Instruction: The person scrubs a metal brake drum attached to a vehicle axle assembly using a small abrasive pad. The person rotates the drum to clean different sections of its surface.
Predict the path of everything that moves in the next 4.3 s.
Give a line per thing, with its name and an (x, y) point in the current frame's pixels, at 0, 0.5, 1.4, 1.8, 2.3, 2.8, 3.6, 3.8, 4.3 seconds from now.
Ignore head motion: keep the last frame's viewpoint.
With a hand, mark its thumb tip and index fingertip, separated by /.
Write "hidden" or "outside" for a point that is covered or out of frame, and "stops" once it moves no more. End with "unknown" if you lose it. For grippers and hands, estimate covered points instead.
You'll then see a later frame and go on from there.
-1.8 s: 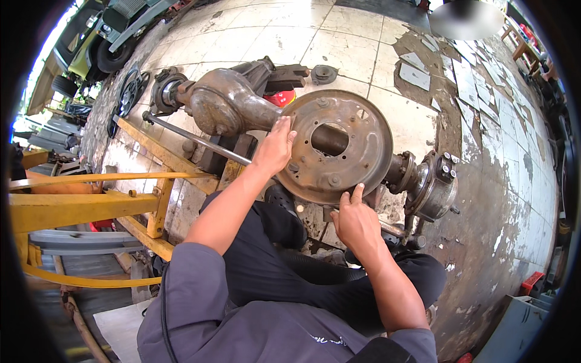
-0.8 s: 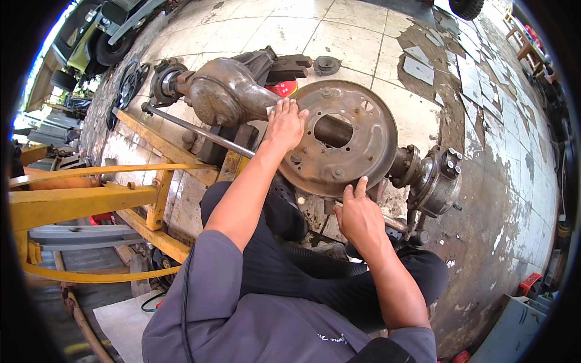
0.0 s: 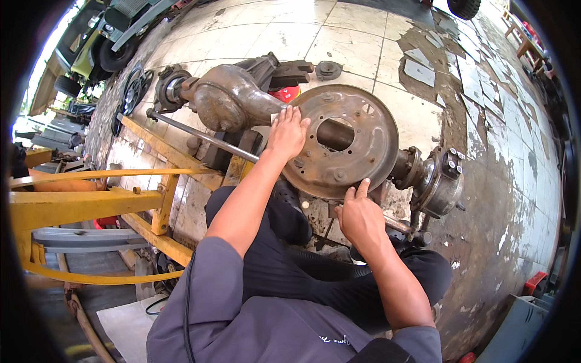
left hand: (307, 120)/(295, 108) (308, 126)/(295, 113) (307, 124)/(296, 111) (306, 123)/(296, 111) (308, 130)/(297, 116) (306, 125)/(299, 112) (307, 128)/(294, 109) (304, 139)/(293, 117) (312, 123)/(294, 106)

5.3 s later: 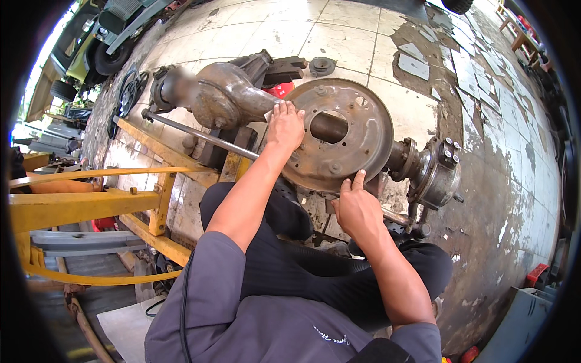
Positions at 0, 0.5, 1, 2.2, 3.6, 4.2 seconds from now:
small abrasive sandpaper pad: (276, 113) (279, 113) (279, 114) (264, 83) (279, 123) (263, 86)
left hand: (302, 112)/(288, 103) (302, 119)/(291, 106) (301, 119)/(292, 108) (267, 81)/(272, 86) (293, 119)/(292, 121) (266, 82)/(270, 86)
right hand: (337, 202)/(353, 182) (337, 201)/(354, 181) (337, 201)/(354, 182) (316, 137)/(329, 144) (333, 196)/(331, 176) (341, 196)/(342, 154)

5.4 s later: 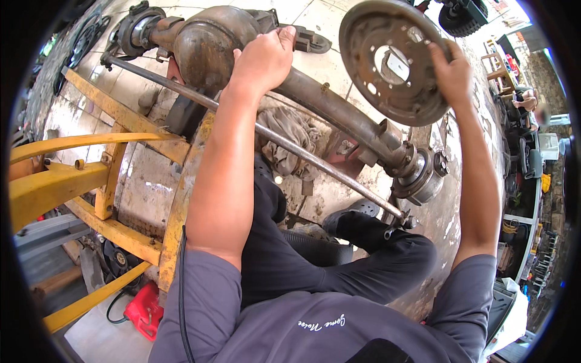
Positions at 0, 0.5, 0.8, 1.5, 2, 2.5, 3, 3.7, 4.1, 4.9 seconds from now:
round metal brake drum plate: (396, 63) (355, 107) (354, 105) (347, 110) (346, 113) (346, 112) (355, 113) (377, 119) (371, 118) (371, 118)
small abrasive sandpaper pad: hidden hidden hidden hidden hidden hidden (310, 54) (313, 87) (322, 89) (350, 90)
left hand: (289, 28)/(282, 37) (263, 7)/(256, 26) (268, 5)/(259, 26) (270, 7)/(268, 18) (270, 11)/(270, 21) (273, 11)/(269, 20) (323, 62)/(308, 57) (336, 110)/(330, 88) (342, 114)/(331, 87) (366, 120)/(358, 91)
right hand: (429, 47)/(437, 41) (419, 110)/(411, 116) (411, 105)/(406, 111) (400, 124)/(394, 132) (357, 111)/(362, 113) (320, 114)/(340, 125) (377, 119)/(376, 116) (394, 166)/(390, 160) (385, 166)/(383, 161) (370, 167)/(374, 167)

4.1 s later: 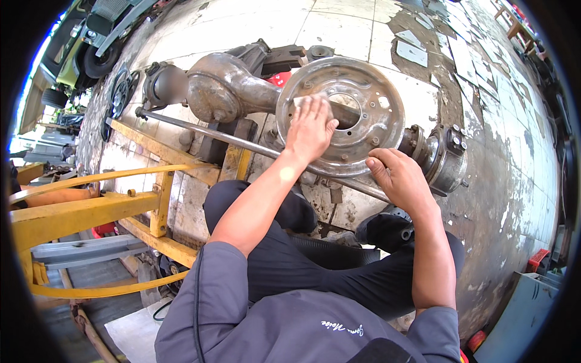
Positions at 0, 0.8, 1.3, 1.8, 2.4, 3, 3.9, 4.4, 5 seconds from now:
small abrasive sandpaper pad: (310, 102) (339, 95) (363, 101) (357, 122) (353, 119) (352, 128) (372, 137) (405, 141) (394, 96)
left hand: (334, 120)/(320, 98) (362, 120)/(349, 93) (372, 128)/(371, 107) (355, 140)/(365, 126) (365, 149)/(370, 128) (361, 163)/(354, 131) (355, 143)/(358, 136) (320, 86)/(304, 73) (295, 102)/(285, 84)
right hand: (369, 161)/(375, 157) (357, 167)/(368, 166) (375, 161)/(384, 160) (435, 140)/(434, 144) (412, 141)/(414, 141) (410, 148)/(411, 146) (390, 155)/(395, 127) (406, 159)/(409, 147) (378, 100)/(396, 88)

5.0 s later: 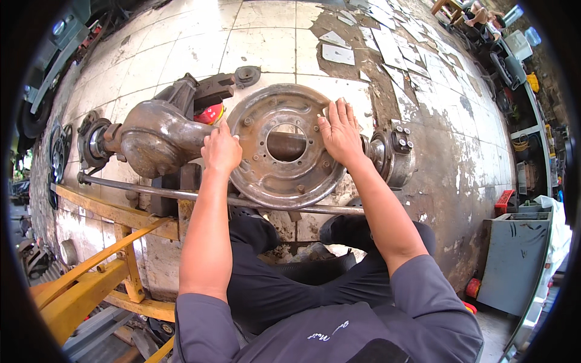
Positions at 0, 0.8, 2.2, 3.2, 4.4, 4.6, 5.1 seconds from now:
small abrasive sandpaper pad: (334, 111) (345, 135) (341, 154) (344, 128) (342, 138) (337, 163) (338, 153)
right hand: (320, 119)/(334, 101) (329, 152)/(344, 129) (317, 176)/(335, 151) (318, 138)/(335, 118) (317, 150)/(336, 131) (311, 181)/(329, 157) (313, 166)/(332, 144)

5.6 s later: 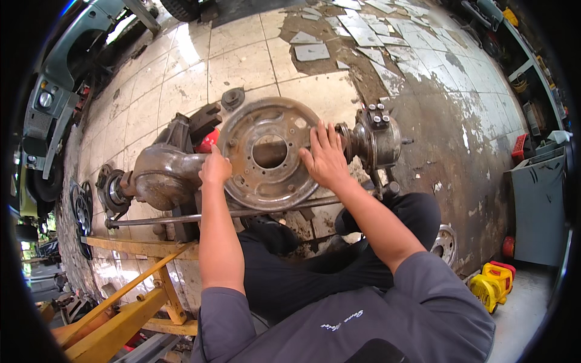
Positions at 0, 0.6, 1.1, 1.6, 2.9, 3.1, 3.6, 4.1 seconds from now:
small abrasive sandpaper pad: (327, 137) (326, 157) (328, 156) (320, 129) (331, 157) (326, 134) (324, 141) (331, 157)
right hand: (301, 154)/(316, 131) (303, 179)/(317, 153) (301, 177)/(314, 149) (301, 145)/(313, 123) (314, 170)/(316, 151) (310, 149)/(316, 131) (311, 162)/(320, 138) (311, 180)/(322, 155)

